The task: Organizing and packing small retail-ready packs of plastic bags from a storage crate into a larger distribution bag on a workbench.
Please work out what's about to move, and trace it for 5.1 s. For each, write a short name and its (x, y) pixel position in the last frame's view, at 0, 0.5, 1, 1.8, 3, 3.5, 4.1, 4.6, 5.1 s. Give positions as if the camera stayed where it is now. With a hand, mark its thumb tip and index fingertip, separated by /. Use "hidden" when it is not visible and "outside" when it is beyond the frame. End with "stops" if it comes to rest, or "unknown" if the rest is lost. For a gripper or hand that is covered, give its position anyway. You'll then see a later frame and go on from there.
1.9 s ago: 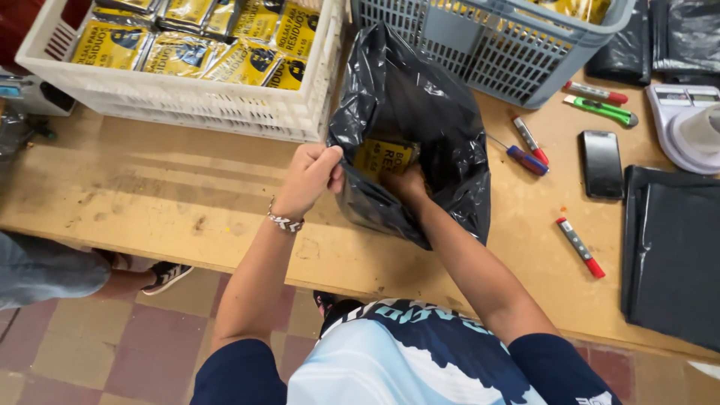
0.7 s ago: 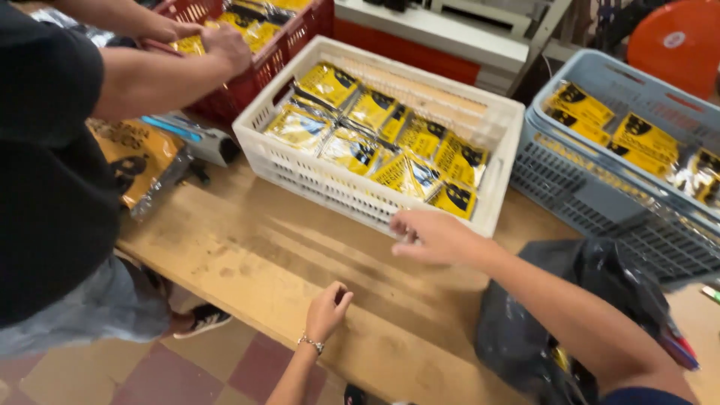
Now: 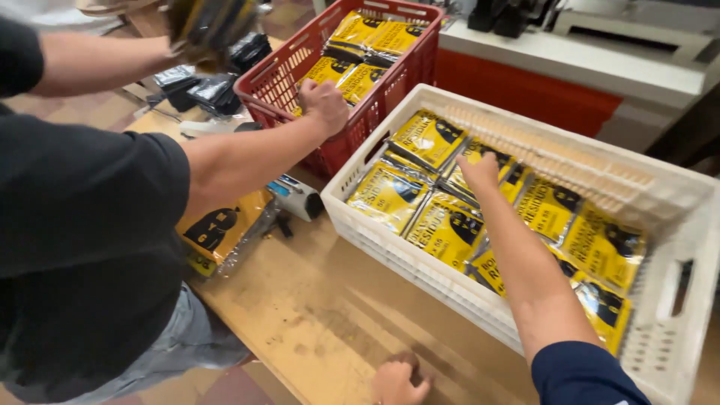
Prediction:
first stack of yellow bag packs: (428, 137) (429, 135) (392, 195) (386, 183) outside outside outside (413, 399) (413, 399)
second stack of yellow bag packs: (489, 169) (489, 169) (489, 169) (489, 169) (489, 169) (489, 169) (489, 169) (489, 169) (475, 165)
left hand: (432, 376)/(412, 375) (431, 382)/(415, 375) (431, 380)/(413, 375) (433, 377)/(412, 378) outside outside/(412, 388) (427, 385)/(401, 369) (401, 380)/(390, 391) (394, 377)/(389, 379)
right hand: (458, 155)/(489, 154) (428, 151)/(448, 152) (402, 220)/(407, 232) (388, 197)/(406, 199) outside outside outside/(489, 398) (470, 231)/(478, 213) (488, 175)/(537, 184)

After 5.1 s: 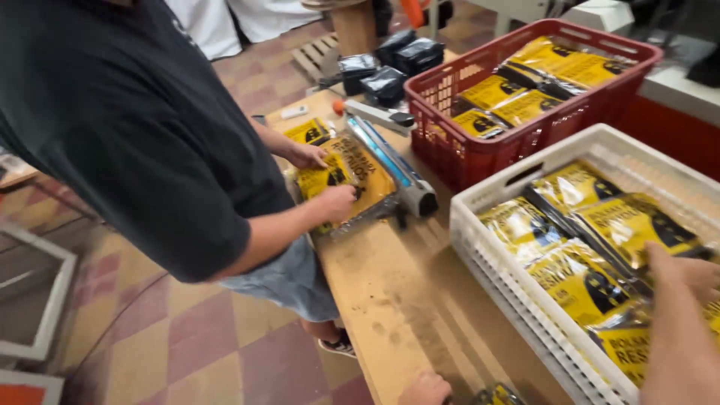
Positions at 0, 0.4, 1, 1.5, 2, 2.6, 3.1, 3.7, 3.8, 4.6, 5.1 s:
second stack of yellow bag packs: (633, 228) (634, 231) (630, 230) (632, 228) (628, 223) (666, 212) (527, 288) outside (428, 395) outside outside
left hand: (453, 399)/(446, 398) outside/(444, 396) outside/(441, 401) outside/(441, 401) outside/(444, 403) outside outside outside/(398, 402) outside/(397, 398) outside outside/(483, 393)
right hand: (648, 245)/(718, 278) (643, 247)/(668, 271) (637, 246)/(661, 269) (640, 243)/(651, 253) (639, 241)/(650, 250) (696, 223)/(691, 217) (572, 340)/(576, 332) outside outside outside outside

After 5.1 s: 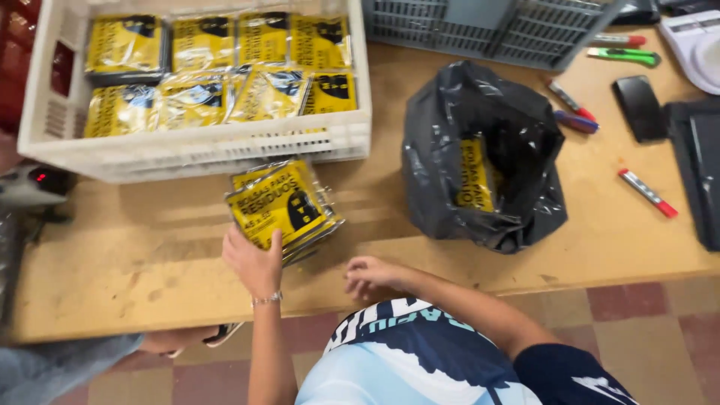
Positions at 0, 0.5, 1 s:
left hand: (277, 231)/(235, 224) (258, 221)/(245, 225) (267, 234)/(262, 237)
right hand: (347, 274)/(345, 272) (400, 266)/(395, 265) (332, 205)/(338, 191)

